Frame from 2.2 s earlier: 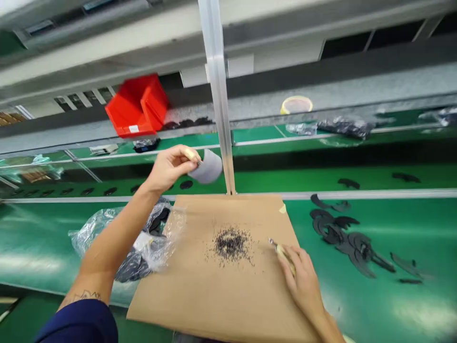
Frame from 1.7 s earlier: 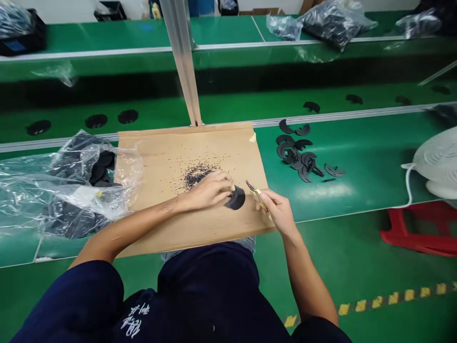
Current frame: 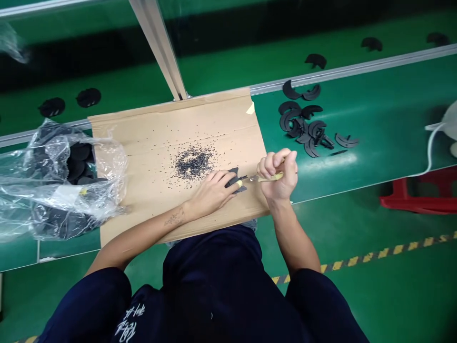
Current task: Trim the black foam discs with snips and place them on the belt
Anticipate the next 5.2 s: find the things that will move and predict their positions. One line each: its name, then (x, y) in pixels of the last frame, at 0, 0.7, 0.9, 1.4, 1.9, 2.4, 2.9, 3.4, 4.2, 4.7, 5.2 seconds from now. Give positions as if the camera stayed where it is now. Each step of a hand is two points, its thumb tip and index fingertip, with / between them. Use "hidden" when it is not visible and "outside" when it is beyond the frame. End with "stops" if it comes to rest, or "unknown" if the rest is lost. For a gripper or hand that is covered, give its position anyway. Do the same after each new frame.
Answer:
yellow-handled snips: (261, 178) (253, 171) (254, 171) (256, 174) (250, 180) (246, 175) (247, 178) (260, 172) (237, 170) hidden hidden
black curved foam piece: (235, 181) (235, 178) (238, 178) (241, 184) (231, 182) (231, 182) (235, 186) (212, 197) (206, 196) stops
left hand: (236, 193)/(240, 184) (230, 187)/(239, 184) (232, 186)/(239, 185) (235, 188)/(239, 190) (229, 191)/(230, 192) (227, 189)/(226, 189) (233, 190)/(231, 176) (212, 191)/(205, 188) (200, 161)/(208, 159) unknown
right hand: (297, 146)/(277, 166) (268, 145)/(259, 165) (270, 146)/(260, 166) (271, 153)/(259, 169) (266, 156)/(256, 173) (258, 156)/(250, 172) (261, 162)/(251, 175) (290, 137)/(274, 155) (231, 169)/(227, 166) unknown

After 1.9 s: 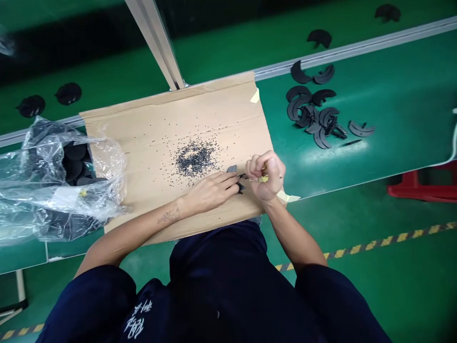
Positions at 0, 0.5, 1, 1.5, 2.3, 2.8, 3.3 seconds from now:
yellow-handled snips: (256, 178) (251, 173) (252, 176) (266, 168) (242, 167) hidden hidden
black curved foam piece: (235, 179) (235, 179) (239, 182) (216, 195) (209, 198) stops
left hand: (233, 189)/(234, 189) (231, 186)/(230, 186) (237, 186)/(234, 172) (215, 189)/(208, 186) (201, 158)/(210, 156) unknown
right hand: (275, 153)/(262, 170) (264, 152)/(256, 169) (268, 158)/(257, 171) (303, 129)/(282, 149) (235, 166)/(230, 163) unknown

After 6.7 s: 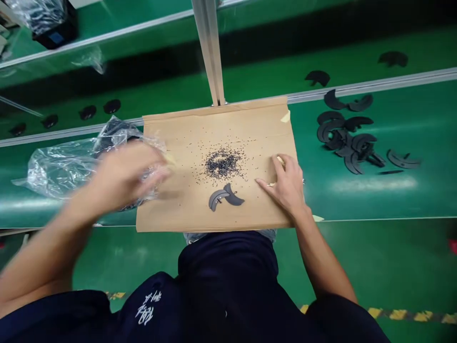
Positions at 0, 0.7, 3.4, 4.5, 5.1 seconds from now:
yellow-handled snips: (277, 174) (289, 177) stops
black curved foam piece: (233, 196) (239, 198) (256, 121) (212, 152) (207, 150)
black curved foam piece with peg: (217, 198) (220, 187) hidden hidden hidden
small black foam disc: hidden hidden (130, 153) (208, 157) (213, 164)
right hand: (257, 177)/(269, 156) (231, 204)/(237, 200) (280, 106)/(267, 120) (217, 161)/(218, 162) (215, 166)/(215, 160)

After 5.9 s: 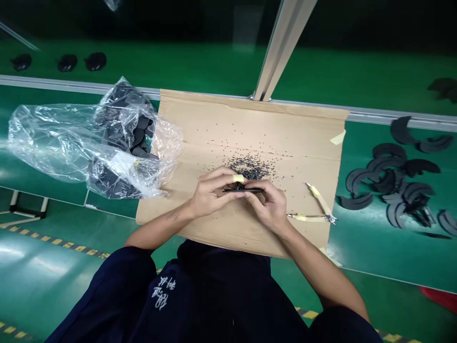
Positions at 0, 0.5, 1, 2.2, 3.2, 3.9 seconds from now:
yellow-handled snips: (319, 210) (319, 210) (319, 210) (319, 210) (319, 210) (326, 226)
black curved foam piece: (244, 189) (241, 193) (240, 191) (241, 197) (236, 201) (239, 198)
left hand: (244, 194)/(246, 178) (244, 199)/(246, 179) (242, 195)/(245, 180) (241, 199)/(246, 188) (235, 189)/(243, 189) (246, 198)/(245, 185)
right hand: (243, 191)/(243, 187) (241, 193)/(238, 190) (240, 192)/(237, 190) (240, 198)/(238, 194) (245, 195)/(247, 195) (321, 243)/(318, 236)

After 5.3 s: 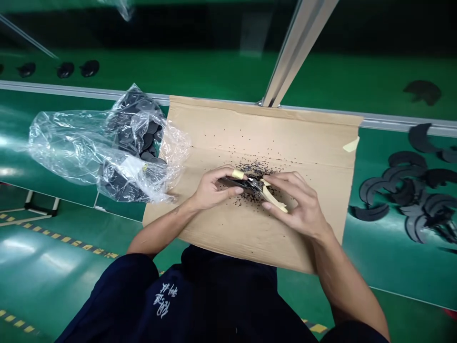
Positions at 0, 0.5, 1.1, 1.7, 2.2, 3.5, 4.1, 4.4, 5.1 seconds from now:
yellow-handled snips: (268, 191) (268, 190) (269, 190) (281, 196) (275, 190) (291, 199) (306, 220) (304, 221) (289, 195)
black curved foam piece: (241, 185) (240, 188) (241, 188) (247, 187) (248, 192) (245, 204) (251, 221) (255, 215) (248, 202)
left hand: (245, 190)/(244, 178) (247, 193)/(246, 183) (248, 191)/(250, 180) (243, 185)/(248, 177) (246, 194)/(248, 185) (245, 204)/(246, 200) (244, 218)/(243, 205) (248, 214)/(254, 196) (245, 201)/(251, 183)
right hand: (260, 200)/(260, 175) (264, 202)/(260, 180) (266, 196)/(264, 177) (268, 210)/(266, 182) (270, 198)/(269, 176) (285, 206)/(285, 186) (297, 222)/(301, 202) (294, 222)/(299, 200) (282, 198)/(278, 177)

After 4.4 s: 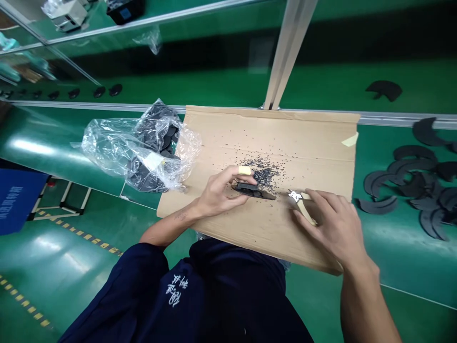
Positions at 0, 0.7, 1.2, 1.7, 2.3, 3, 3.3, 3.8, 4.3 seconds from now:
yellow-handled snips: (301, 203) (285, 176) (272, 184) (270, 184) (275, 186) (274, 189) (279, 180) (271, 189) (269, 189)
black curved foam piece: (253, 191) (248, 181) (247, 182) (249, 184) (250, 184) (244, 175) (242, 177) (244, 185) (244, 185)
left hand: (248, 192)/(252, 173) (246, 182)/(250, 165) (246, 182)/(251, 173) (248, 183)/(254, 174) (248, 186)/(254, 175) (245, 179)/(248, 171) (250, 183)/(254, 170) stops
right hand: (294, 207)/(298, 187) (279, 182)/(276, 164) (268, 188)/(265, 168) (268, 186)/(264, 171) (270, 187)/(266, 175) (261, 191)/(258, 179) (273, 185)/(273, 168) (263, 193)/(263, 175) (263, 192)/(262, 173)

